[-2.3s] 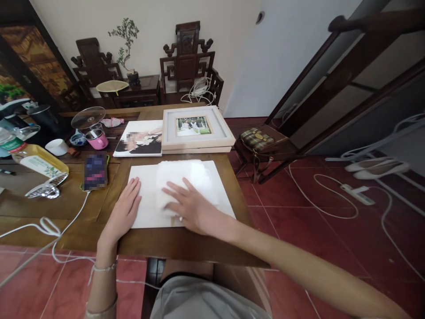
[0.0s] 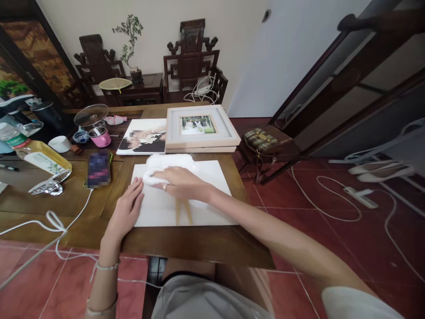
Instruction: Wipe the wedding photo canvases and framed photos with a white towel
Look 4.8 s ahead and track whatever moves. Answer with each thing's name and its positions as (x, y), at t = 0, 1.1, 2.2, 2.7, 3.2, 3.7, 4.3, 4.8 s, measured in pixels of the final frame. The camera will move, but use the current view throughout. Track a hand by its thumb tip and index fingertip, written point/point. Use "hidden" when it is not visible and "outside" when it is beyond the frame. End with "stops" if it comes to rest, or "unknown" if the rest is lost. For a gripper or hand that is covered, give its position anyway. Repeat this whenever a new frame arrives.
white towel: (170, 171) (219, 180) (230, 215) (216, 175) (225, 202) (218, 182) (218, 194) (211, 183)
right hand: (159, 184)/(154, 186) (224, 207)/(210, 209) (242, 245)/(226, 249) (217, 190)/(209, 193) (234, 232)/(221, 235) (215, 202)/(206, 203) (220, 222)/(206, 222) (207, 200)/(200, 202)

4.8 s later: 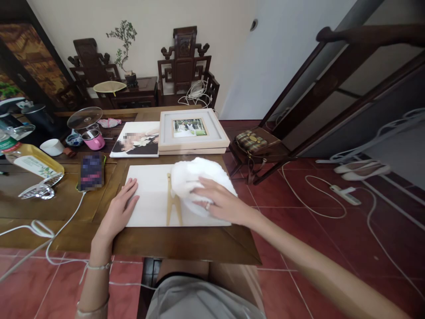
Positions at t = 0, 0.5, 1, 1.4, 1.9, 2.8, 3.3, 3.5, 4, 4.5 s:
white towel: (201, 183) (186, 179) (182, 205) (184, 173) (180, 226) (174, 181) (166, 206) (171, 181) (168, 198) (172, 183)
right hand: (197, 201)/(190, 203) (187, 207)/(169, 203) (192, 234)/(171, 232) (184, 192)/(172, 190) (188, 262)/(175, 261) (170, 211)/(157, 207) (174, 236)/(157, 233) (172, 207)/(159, 203) (163, 230)/(153, 226) (164, 212)/(152, 207)

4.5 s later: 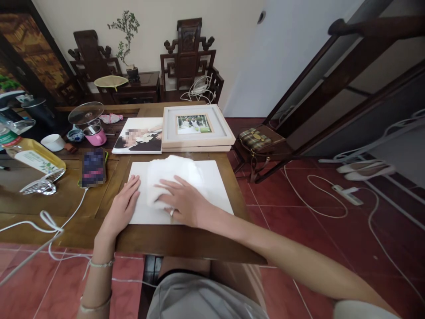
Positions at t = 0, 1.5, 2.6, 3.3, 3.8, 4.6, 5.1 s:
white towel: (176, 181) (145, 165) (214, 175) (215, 170) (217, 174) (211, 166) (219, 191)
right hand: (168, 210)/(156, 205) (133, 179)/(129, 181) (209, 188)/(204, 193) (213, 185)/(207, 188) (218, 192)/(216, 197) (205, 175)/(198, 176) (221, 214)/(218, 223)

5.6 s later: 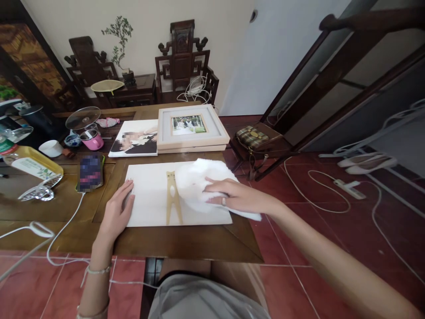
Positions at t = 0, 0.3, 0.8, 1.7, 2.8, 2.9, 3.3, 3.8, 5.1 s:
white towel: (212, 186) (204, 174) (211, 202) (204, 185) (197, 182) (197, 187) (196, 213) (188, 174) (176, 170)
right hand: (205, 202)/(201, 203) (196, 187)/(192, 191) (217, 222)/(211, 232) (201, 206)/(197, 212) (188, 201)/(180, 203) (192, 210)/(179, 214) (208, 238)/(193, 248) (174, 181)/(173, 185) (162, 184)/(158, 184)

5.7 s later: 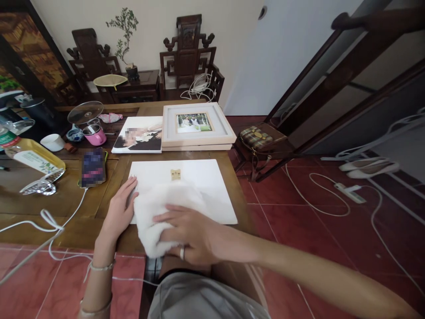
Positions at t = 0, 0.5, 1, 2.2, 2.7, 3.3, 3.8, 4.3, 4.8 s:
white towel: (169, 217) (173, 165) (170, 219) (172, 196) (152, 164) (207, 165) (224, 203) (218, 163) (227, 192)
right hand: (168, 251)/(157, 248) (154, 172)/(154, 174) (162, 256)/(151, 247) (170, 213)/(164, 215) (133, 161)/(132, 164) (194, 166)/(194, 173) (230, 229)/(227, 237) (212, 169)/(213, 175) (229, 217)/(229, 223)

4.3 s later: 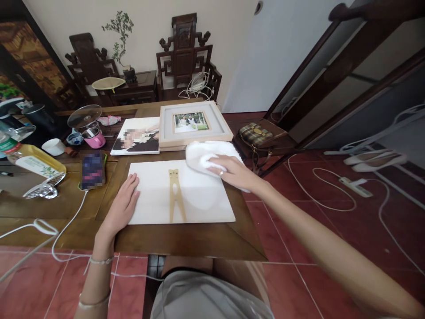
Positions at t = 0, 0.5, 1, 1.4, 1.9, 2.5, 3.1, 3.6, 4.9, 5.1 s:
white towel: (214, 161) (223, 190) (212, 175) (209, 170) (215, 203) (201, 171) (195, 185) (191, 171) (179, 179) (178, 214)
right hand: (208, 168)/(210, 174) (226, 215)/(226, 221) (212, 190)/(206, 191) (204, 184)/(203, 188) (212, 229)/(210, 233) (188, 181)/(188, 186) (191, 204)/(184, 209) (178, 177)/(177, 182) (166, 203)/(161, 201) (171, 244)/(163, 240)

